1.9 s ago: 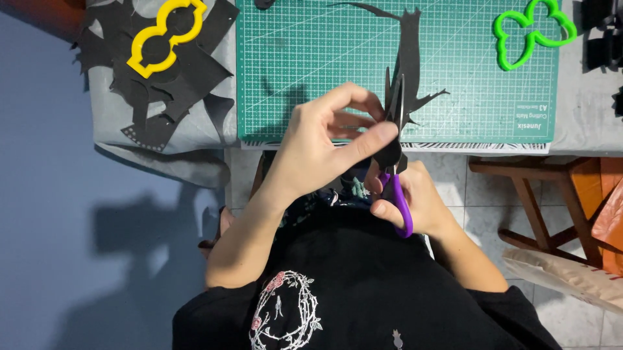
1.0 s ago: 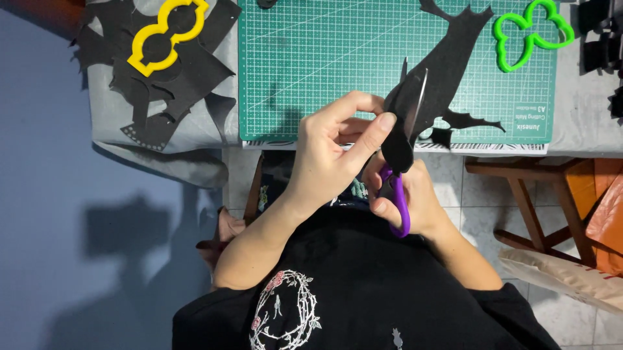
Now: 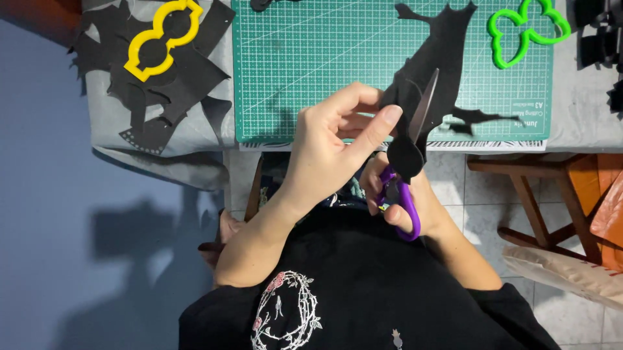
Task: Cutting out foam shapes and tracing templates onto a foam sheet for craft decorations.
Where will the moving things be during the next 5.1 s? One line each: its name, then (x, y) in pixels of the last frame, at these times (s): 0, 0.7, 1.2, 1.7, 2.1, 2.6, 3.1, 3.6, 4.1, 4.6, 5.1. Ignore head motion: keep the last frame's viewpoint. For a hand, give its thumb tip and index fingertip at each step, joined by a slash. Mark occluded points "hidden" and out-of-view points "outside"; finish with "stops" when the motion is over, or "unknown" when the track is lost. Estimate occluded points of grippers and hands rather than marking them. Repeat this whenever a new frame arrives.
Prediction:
purple-handled scissors: (405, 167) (405, 168) (405, 163) (404, 161) (408, 169) (413, 169) (415, 165) (411, 162) (415, 161) stops
jagged black foam piece: (433, 73) (424, 71) (417, 68) (413, 66) (416, 65) (423, 69) (425, 72) (426, 76) (442, 84) (443, 84) (450, 93)
left hand: (396, 119)/(393, 112) (399, 128)/(390, 123) (397, 130)/(392, 125) (395, 129)/(391, 123) (394, 126)/(389, 123) (397, 130)/(394, 121) (394, 127)/(389, 122) (396, 123)/(397, 115) (400, 126)/(393, 123) (399, 125)/(391, 124) (400, 123)/(399, 116)
right hand: (386, 214)/(378, 189) (387, 211)/(379, 190) (389, 214)/(374, 185) (387, 209)/(380, 192) (384, 211)/(385, 194) (394, 210)/(389, 188) (399, 212)/(398, 196) (386, 214)/(394, 200) (397, 210)/(397, 196) (393, 215)/(405, 202) (399, 217)/(389, 165)

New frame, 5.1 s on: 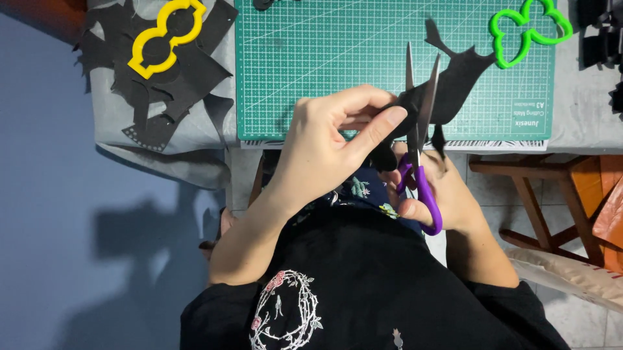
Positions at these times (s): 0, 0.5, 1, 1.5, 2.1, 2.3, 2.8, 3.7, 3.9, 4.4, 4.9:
purple-handled scissors: (417, 157) (420, 157) (424, 156) (425, 158) (430, 158) (431, 160) (434, 163) (419, 168) (417, 170) (415, 166) (412, 148)
jagged black foam piece: (449, 90) (453, 95) (458, 111) (458, 115) (465, 125) (465, 127) (462, 128) (461, 108) (462, 106) (455, 99) (424, 97)
black foam bow cutout: hidden hidden hidden hidden hidden hidden hidden (411, 158) (412, 158) (409, 153) (389, 118)
left hand: (399, 120)/(398, 113) (400, 118)/(398, 116) (405, 119)/(406, 117) (406, 120)/(404, 121) (410, 127)/(411, 128) (408, 129)/(408, 127) (407, 131)/(407, 130) (417, 129)/(415, 134) (418, 127)/(415, 136) (413, 124)/(413, 132) (397, 103)/(395, 96)
right hand: (398, 214)/(389, 164) (396, 215)/(409, 194) (406, 216)/(410, 193) (404, 218)/(416, 196) (411, 224)/(418, 192) (411, 223)/(422, 193) (413, 223)/(430, 196) (400, 214)/(391, 194) (395, 210)/(388, 191) (387, 200)/(389, 195) (388, 201)/(396, 186)

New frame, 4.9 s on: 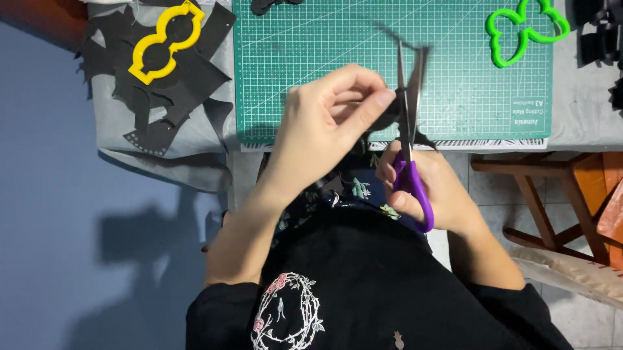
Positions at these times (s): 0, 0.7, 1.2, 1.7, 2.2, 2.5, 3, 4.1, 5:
purple-handled scissors: (408, 149) (402, 144) (408, 136) (460, 114) (503, 121) (501, 108) (493, 82) stops
jagged black foam piece: (419, 97) (412, 123) (416, 115) (379, 103) (379, 103) (379, 103) (379, 103) (357, 104) (369, 98)
black foam bow cutout: (384, 119) (356, 130) (359, 125) (316, 64) outside outside stops
left hand: (390, 104)/(388, 98) (368, 104)/(370, 102) (377, 94)/(378, 92) (324, 41)/(320, 45) outside (324, 4)/outside (382, 146)/(356, 132) (278, 104)/(295, 94) (358, 138)/(356, 95)
right hand: (385, 201)/(393, 187) (389, 201)/(409, 181) (393, 187)/(416, 176) (424, 144)/(443, 141) (460, 148)/(473, 143) (473, 142)/(496, 109) (505, 107)/(508, 81) (394, 113)/(401, 95) outside

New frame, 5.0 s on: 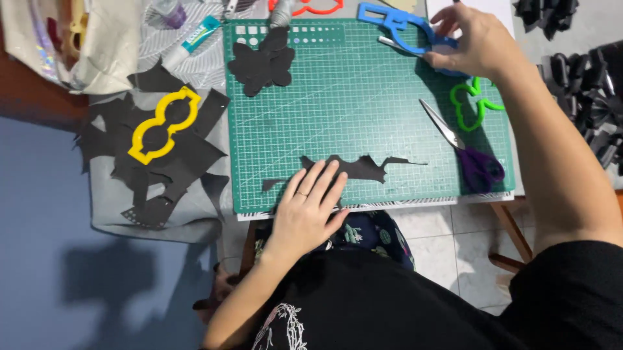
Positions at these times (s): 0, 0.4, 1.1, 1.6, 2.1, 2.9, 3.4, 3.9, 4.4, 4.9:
jagged black foam piece: (356, 168) (356, 168) (344, 195) (159, 135) hidden hidden hidden hidden hidden hidden
large black foam sheet: hidden hidden hidden (293, 230) (293, 230) (293, 230) (293, 230) (293, 230) (298, 228) (305, 224)
left hand: (348, 206)/(344, 170) (348, 205)/(341, 171) (328, 193)/(332, 175) (147, 118)/(152, 127) (154, 128)/(162, 117) (162, 121)/(150, 111) (139, 3)/outside unknown
right hand: (433, 57)/(439, 20) (428, 56)/(442, 18) (364, 199)/(364, 186) (367, 227)/(370, 221) (346, 229)/(350, 218) (343, 227)/(345, 218) (313, 240)/(325, 208) (318, 242)/(320, 214) (372, 228)/(374, 222) (402, 216)/(404, 203)

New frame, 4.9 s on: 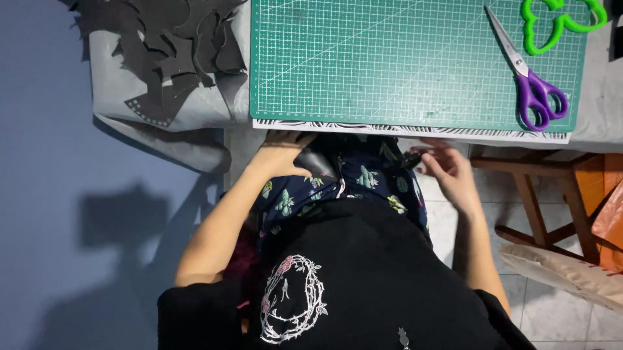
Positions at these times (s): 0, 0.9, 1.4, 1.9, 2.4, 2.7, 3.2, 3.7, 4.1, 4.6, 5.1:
large black foam sheet: (317, 163) (300, 173) (297, 175) (308, 172) (328, 164) (365, 170) (385, 122) (395, 125) (403, 128) (287, 191) (258, 194)
left hand: (312, 177)/(313, 139) (261, 144)/(266, 134) (284, 138)/(288, 138) (298, 166)/(303, 163) (336, 176)/(324, 174) (347, 143)/(337, 147) (315, 51)/(310, 36) (283, 64)/(281, 38) (268, 74)/(263, 55) (378, 231)/(383, 213) (149, 191)/(101, 173)
right hand: (426, 159)/(430, 146) (411, 160)/(416, 153) (315, 198)/(318, 171) (408, 154)/(400, 154) outside (396, 213)/(392, 145) (545, 120)/(552, 108) (575, 125)/(590, 112) (581, 118)/(607, 101) (404, 245)/(407, 202) (458, 158)/(459, 141)

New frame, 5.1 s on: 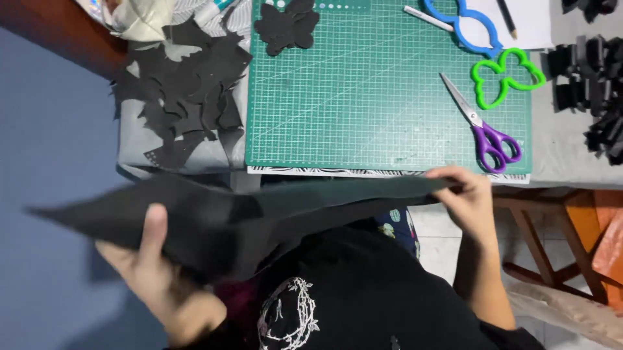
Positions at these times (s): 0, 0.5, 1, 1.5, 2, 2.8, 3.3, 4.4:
large black foam sheet: (248, 222) (310, 161) (294, 185) (300, 148) (322, 129) (309, 127) stops
blue bow template: (459, 17) (459, 17) (459, 17) (459, 17) (459, 17) (459, 17) (464, 11) (398, 91)
left hand: (156, 219)/(119, 205) (182, 138)/(181, 135) (128, 231)/(107, 238) (144, 141)/(148, 165) (177, 100)/(151, 104) (386, 156)/(389, 120) (382, 152)/(386, 115) (369, 115)/(357, 72)
right hand: (428, 188)/(427, 173) (466, 113)/(470, 120) (512, 150)/(506, 153) (447, 100)/(453, 99) (420, 91)/(433, 89) (472, 120)/(474, 111) (496, 53)/(510, 26) (444, 106)/(459, 77)

